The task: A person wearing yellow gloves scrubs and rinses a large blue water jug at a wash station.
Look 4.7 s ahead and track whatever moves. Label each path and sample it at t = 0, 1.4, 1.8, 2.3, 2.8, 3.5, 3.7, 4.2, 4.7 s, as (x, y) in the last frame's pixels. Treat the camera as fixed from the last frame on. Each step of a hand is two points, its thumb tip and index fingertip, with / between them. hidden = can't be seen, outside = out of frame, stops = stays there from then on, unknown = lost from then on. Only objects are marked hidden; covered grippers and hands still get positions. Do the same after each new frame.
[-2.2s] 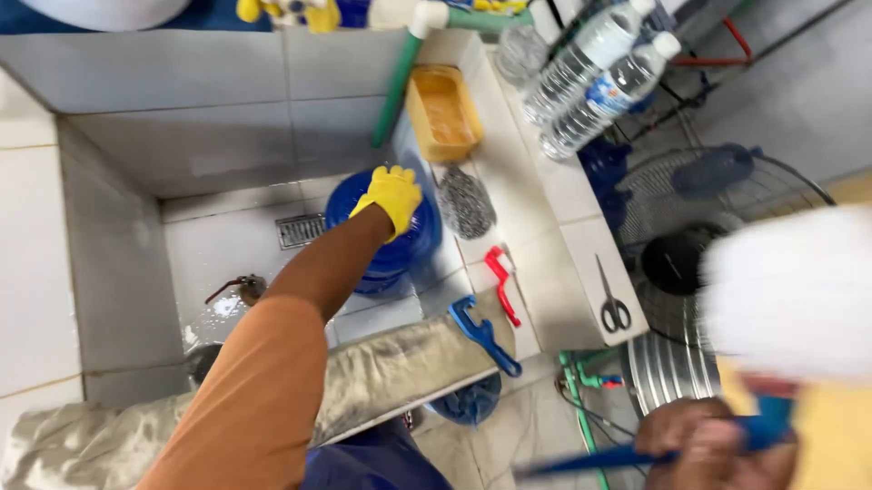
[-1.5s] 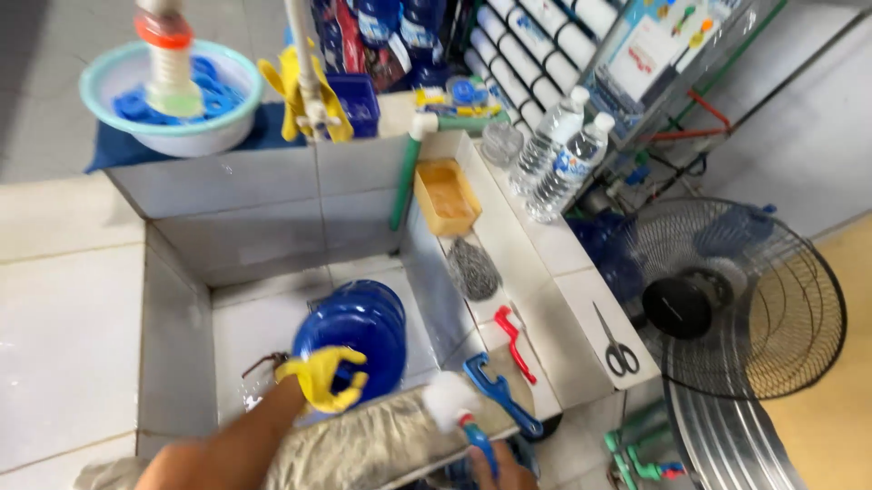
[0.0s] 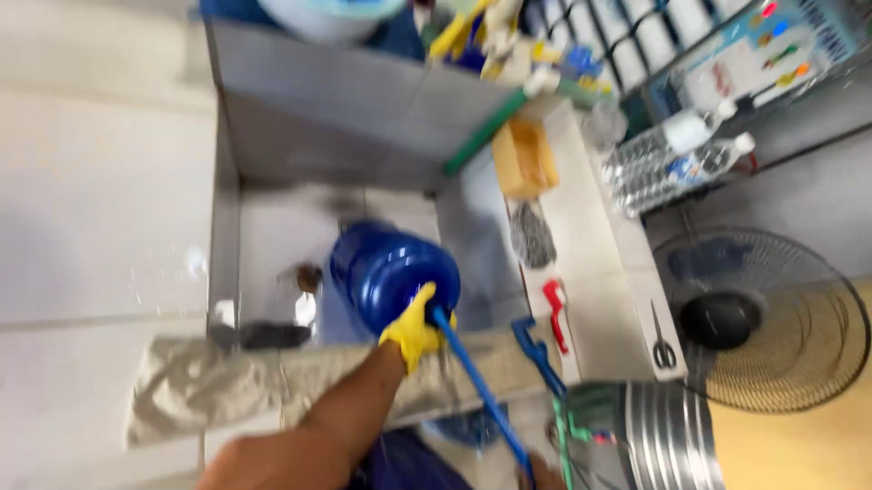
large blue water jug: (392, 279) (409, 268) (408, 256) (389, 261) (375, 250) (386, 240) (388, 239) (380, 234) (377, 232)
long blue brush with white head: (474, 378) (471, 332) (455, 331) (444, 338) (426, 326) (430, 327) (430, 329) stops
left hand: (434, 290)/(446, 308) (462, 296)/(458, 306) (450, 297)/(445, 303) (436, 296)/(431, 305) (413, 273)/(415, 289) (429, 288)/(421, 295) (424, 277)/(417, 290) (422, 273)/(416, 285) (418, 272)/(412, 280)
right hand: (525, 477)/(536, 447) (486, 346)/(480, 329) (462, 347)/(457, 334) (450, 346)/(441, 338) (439, 340)/(432, 336) (436, 342)/(435, 327) (436, 343)/(437, 331) (445, 353)/(443, 335) (452, 365)/(448, 350)

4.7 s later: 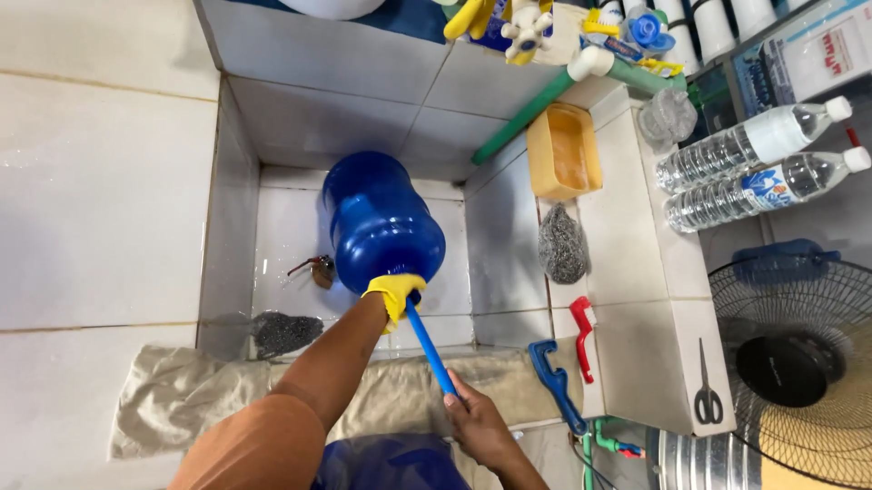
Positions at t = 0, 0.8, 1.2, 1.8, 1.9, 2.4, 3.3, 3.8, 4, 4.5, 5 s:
large blue water jug: (383, 226) (377, 219) (369, 215) (396, 226) (396, 218) (386, 217) (386, 220) (394, 223) (395, 229) stops
long blue brush with white head: (429, 348) (439, 346) (432, 340) (443, 347) (441, 342) (438, 346) (440, 361) (450, 369) stops
right hand: (448, 389)/(450, 365) (457, 400)/(459, 372) (450, 388)/(453, 359) (459, 405)/(460, 373) (456, 395)/(464, 358) (461, 402)/(449, 385) (474, 429)/(471, 401) (481, 442)/(476, 416) (480, 450)/(478, 421) (477, 454)/(477, 427) (470, 459)/(464, 428)

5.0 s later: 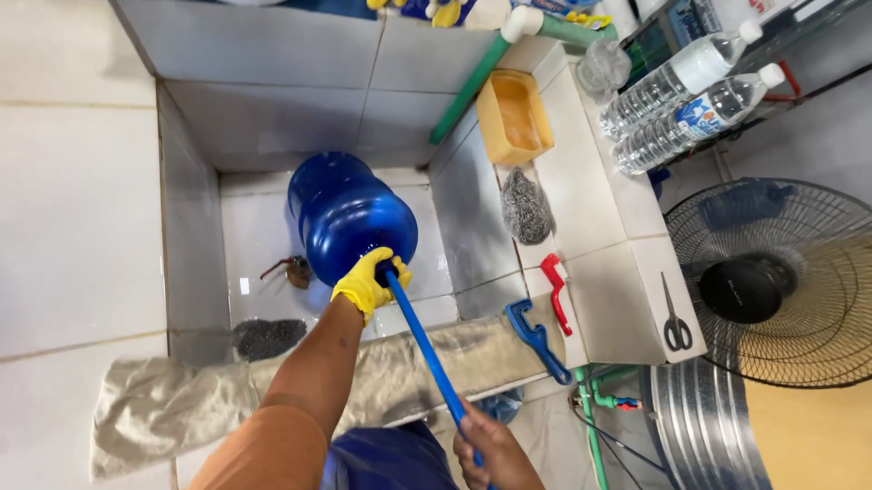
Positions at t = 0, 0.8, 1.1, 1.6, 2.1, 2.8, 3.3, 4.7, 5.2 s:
large blue water jug: (352, 220) (370, 227) (376, 239) (378, 267) (379, 266) (372, 270) (380, 260) (452, 265) (474, 257)
long blue brush with white head: (425, 346) (501, 351) (621, 258) (511, 97) (451, 84) (472, 78) stops
left hand: (396, 252)/(397, 262) (415, 234)/(418, 248) (413, 257)/(407, 272) (362, 264)/(331, 254) (371, 274)/(349, 257) (346, 256)/(319, 251) (233, 275)/(246, 275) (394, 240)/(384, 252) (429, 207)/(430, 215)
right hand: (461, 424)/(454, 399) (507, 407)/(509, 407) (594, 302)/(589, 298) (506, 64)/(505, 63) (462, 63)/(465, 61) (448, 118)/(449, 121) (465, 170)/(440, 156) (498, 218)/(508, 223) (516, 267)/(526, 254)

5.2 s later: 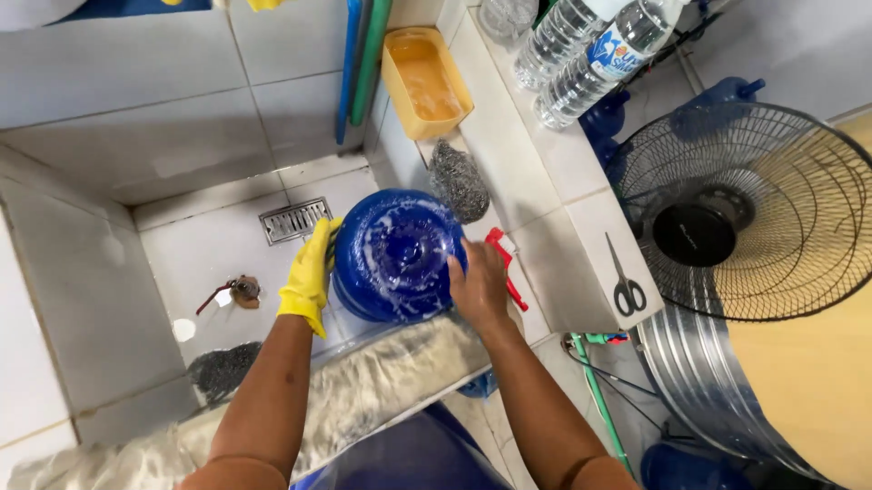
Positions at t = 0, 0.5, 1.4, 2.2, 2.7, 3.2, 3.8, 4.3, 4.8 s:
large blue water jug: (398, 256) (396, 260) (397, 262) (367, 268) (344, 290) (340, 281) (398, 254) (408, 254) (409, 252)
silver steel wool scrubber: (459, 181) (459, 181) (459, 181) (459, 181) (459, 181) (459, 181) (459, 181) (459, 157) (370, 207)
left hand: (329, 215)/(341, 218) (316, 210)/(337, 217) (377, 241)/(342, 226) (328, 264)/(302, 252) (317, 279)/(291, 265) (308, 276)/(284, 262) (377, 243)/(344, 231) (390, 237)/(358, 240) (341, 221)/(355, 216)
right hand: (447, 257)/(458, 240) (310, 332)/(324, 312) (464, 200)/(469, 187) (258, 68)/outside (160, 73)/(194, 47) (122, 2)/outside (422, 121)/(438, 127) (459, 168)/(466, 152) (373, 240)/(365, 209)

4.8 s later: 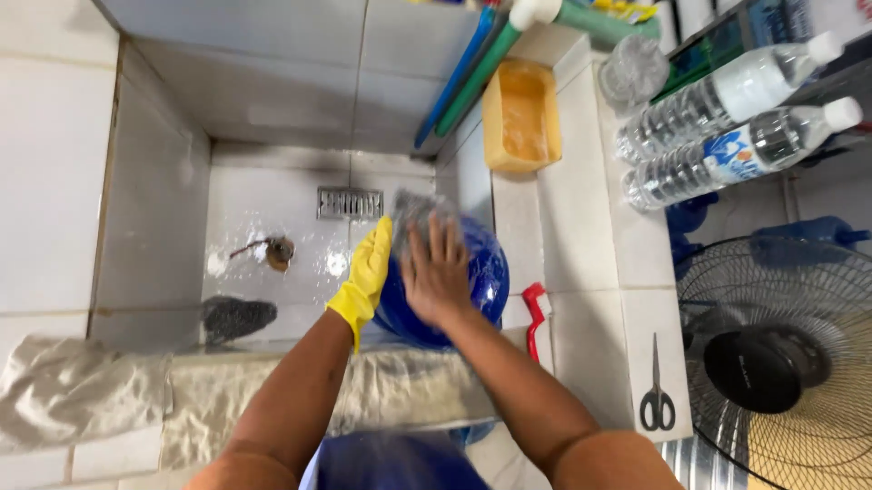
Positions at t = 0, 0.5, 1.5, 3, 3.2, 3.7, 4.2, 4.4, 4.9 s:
large blue water jug: (443, 280) (444, 283) (428, 287) (435, 286) (436, 286) (420, 288) (437, 285) stops
silver steel wool scrubber: (422, 225) (438, 264) (468, 247) (457, 282) (462, 285) (432, 221) (423, 287) (449, 278) (414, 260)
blue plastic cap wrench: (497, 372) (492, 357) (501, 404) stops
left hand: (390, 228)/(404, 227) (435, 250)/(406, 223) (392, 228)/(400, 231) (430, 243)/(407, 239) (443, 264)/(408, 220) (427, 294)/(374, 250) (391, 248)/(378, 265) (412, 259)/(387, 257) (419, 284)/(396, 255)
right hand: (413, 256)/(417, 224) (473, 362)/(488, 339) (438, 256)/(454, 227) (437, 300)/(445, 273) (453, 299)/(458, 266) (412, 216)/(417, 226) (411, 282)/(405, 246) (429, 288)/(431, 253) (398, 256)/(396, 244)

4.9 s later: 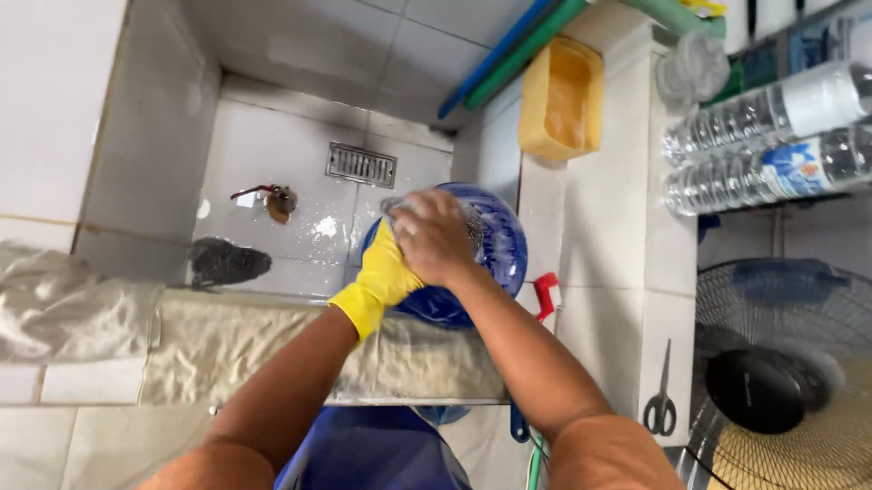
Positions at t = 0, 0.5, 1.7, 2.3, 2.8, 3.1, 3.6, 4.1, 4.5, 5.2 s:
large blue water jug: (450, 256) (436, 247) (440, 246) (457, 244) (446, 253) (437, 241) (437, 252) (438, 247) (437, 243) (449, 240)
silver steel wool scrubber: (436, 220) (469, 183) (422, 191) (448, 237) (452, 257) (475, 184) (423, 198) (423, 195) (439, 196) (454, 249)
left hand: (431, 248)/(410, 215) (445, 265)/(386, 204) (439, 256)/(388, 217) (415, 261)/(387, 206) (443, 218)/(409, 194) (437, 242)/(401, 192) (444, 259)/(385, 208) (446, 267)/(385, 214) (441, 270)/(387, 202) (455, 217)/(406, 182)
right hand: (417, 215)/(415, 202) (438, 169)/(447, 180) (409, 181)/(412, 182) (428, 239)/(434, 203) (438, 265)/(442, 233) (455, 180)/(453, 180) (414, 182)/(411, 183) (407, 197)/(411, 201) (418, 194)/(420, 190) (433, 264)/(435, 235)

